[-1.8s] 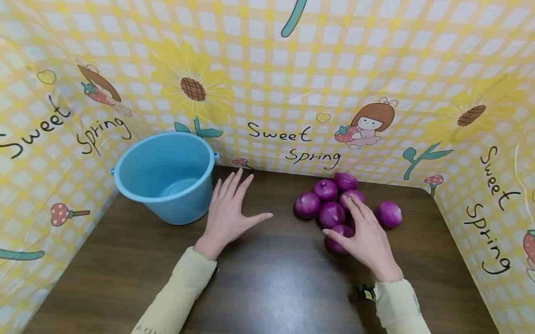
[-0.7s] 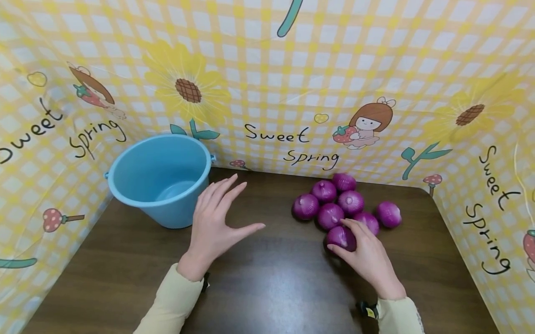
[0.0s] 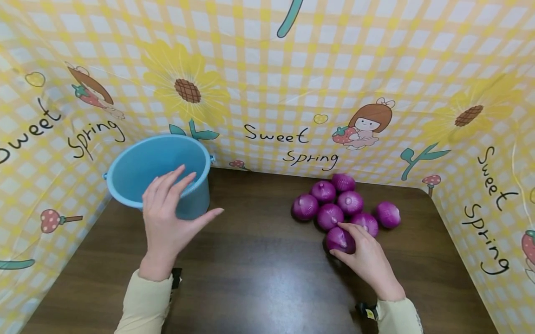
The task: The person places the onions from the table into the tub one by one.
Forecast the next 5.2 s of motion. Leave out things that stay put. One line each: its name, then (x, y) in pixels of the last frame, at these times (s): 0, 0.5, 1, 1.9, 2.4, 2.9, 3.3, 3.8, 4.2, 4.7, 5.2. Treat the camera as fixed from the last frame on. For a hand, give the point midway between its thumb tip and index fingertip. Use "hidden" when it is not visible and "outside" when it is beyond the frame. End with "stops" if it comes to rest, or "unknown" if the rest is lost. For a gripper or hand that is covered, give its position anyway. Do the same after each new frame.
blue plastic bucket: (160, 181) (160, 181) (160, 181) (164, 179) (176, 181) (192, 185) (208, 187) (228, 195) (244, 204) (257, 215) (268, 224)
purple onion: (339, 241) (340, 241) (339, 242) (339, 241) (338, 241) (337, 239) (335, 238) (334, 235) (334, 229) (337, 214) (339, 205)
left hand: (200, 193) (168, 185) (156, 190) (155, 200) (165, 202) (180, 207) (192, 212) (205, 223) (217, 232) (224, 245) (232, 257)
right hand: (325, 235) (325, 237) (325, 237) (325, 237) (325, 238) (323, 237) (322, 236) (322, 234) (322, 228) (327, 215) (331, 207)

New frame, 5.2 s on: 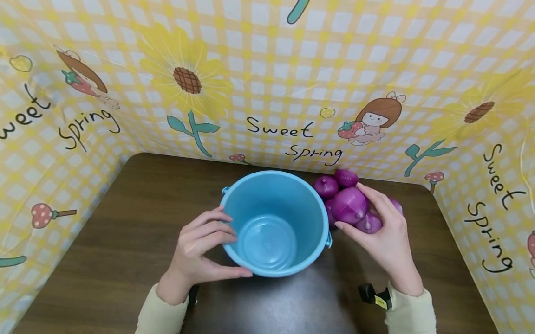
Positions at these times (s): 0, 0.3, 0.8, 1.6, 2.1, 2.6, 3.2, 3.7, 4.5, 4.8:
purple onion: (349, 206) (350, 199) (344, 190) (305, 194) (289, 209) (283, 244) stops
right hand: (337, 205) (341, 199) (335, 192) (297, 196) (280, 208) (282, 206) (299, 203) (313, 204) (346, 199) (357, 197)

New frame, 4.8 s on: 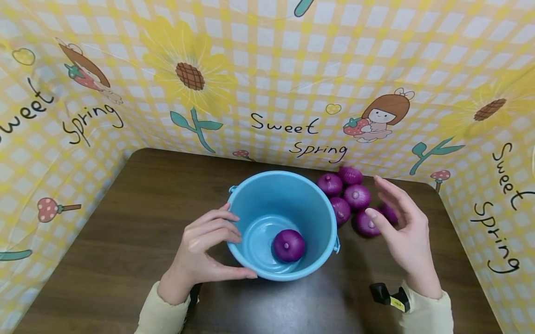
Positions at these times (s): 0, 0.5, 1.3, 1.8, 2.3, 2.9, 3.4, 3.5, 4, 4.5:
right hand: (362, 196) (374, 196) (383, 198) (376, 203) (367, 212) stops

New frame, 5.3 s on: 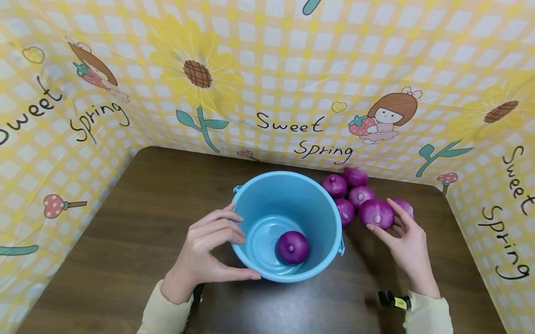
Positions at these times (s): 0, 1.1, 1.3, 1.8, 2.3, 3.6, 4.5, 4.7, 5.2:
purple onion: (376, 214) (365, 197) (363, 195) (357, 196) (349, 198) (302, 219) (274, 222) stops
right hand: (367, 211) (358, 196) (356, 194) (352, 196) (344, 200) (295, 221) (290, 223) (291, 224) (303, 220)

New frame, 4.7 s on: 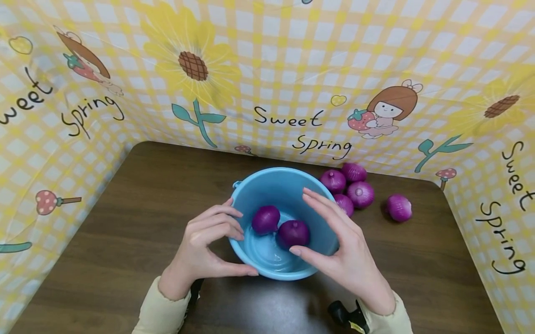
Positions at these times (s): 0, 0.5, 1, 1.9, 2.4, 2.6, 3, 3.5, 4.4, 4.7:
right hand: (289, 221) (302, 217) (319, 210) (368, 192) (386, 190) (391, 189) (407, 186) (409, 186) (402, 191) (401, 191)

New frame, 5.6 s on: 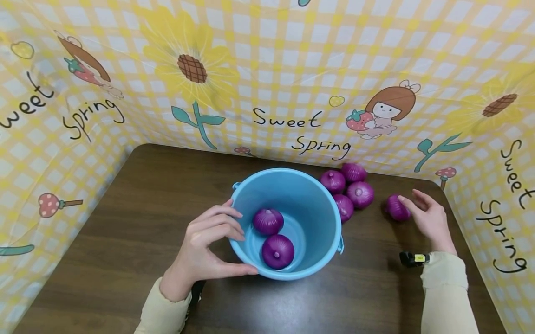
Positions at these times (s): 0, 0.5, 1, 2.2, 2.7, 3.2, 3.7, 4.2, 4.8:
purple onion: (398, 208) (399, 208) (399, 208) (404, 203) (401, 200) (400, 196) (399, 194) (397, 192) (396, 189)
right hand: (397, 192) (393, 197) (391, 199) (397, 195) (395, 192) (392, 189) (391, 187) stops

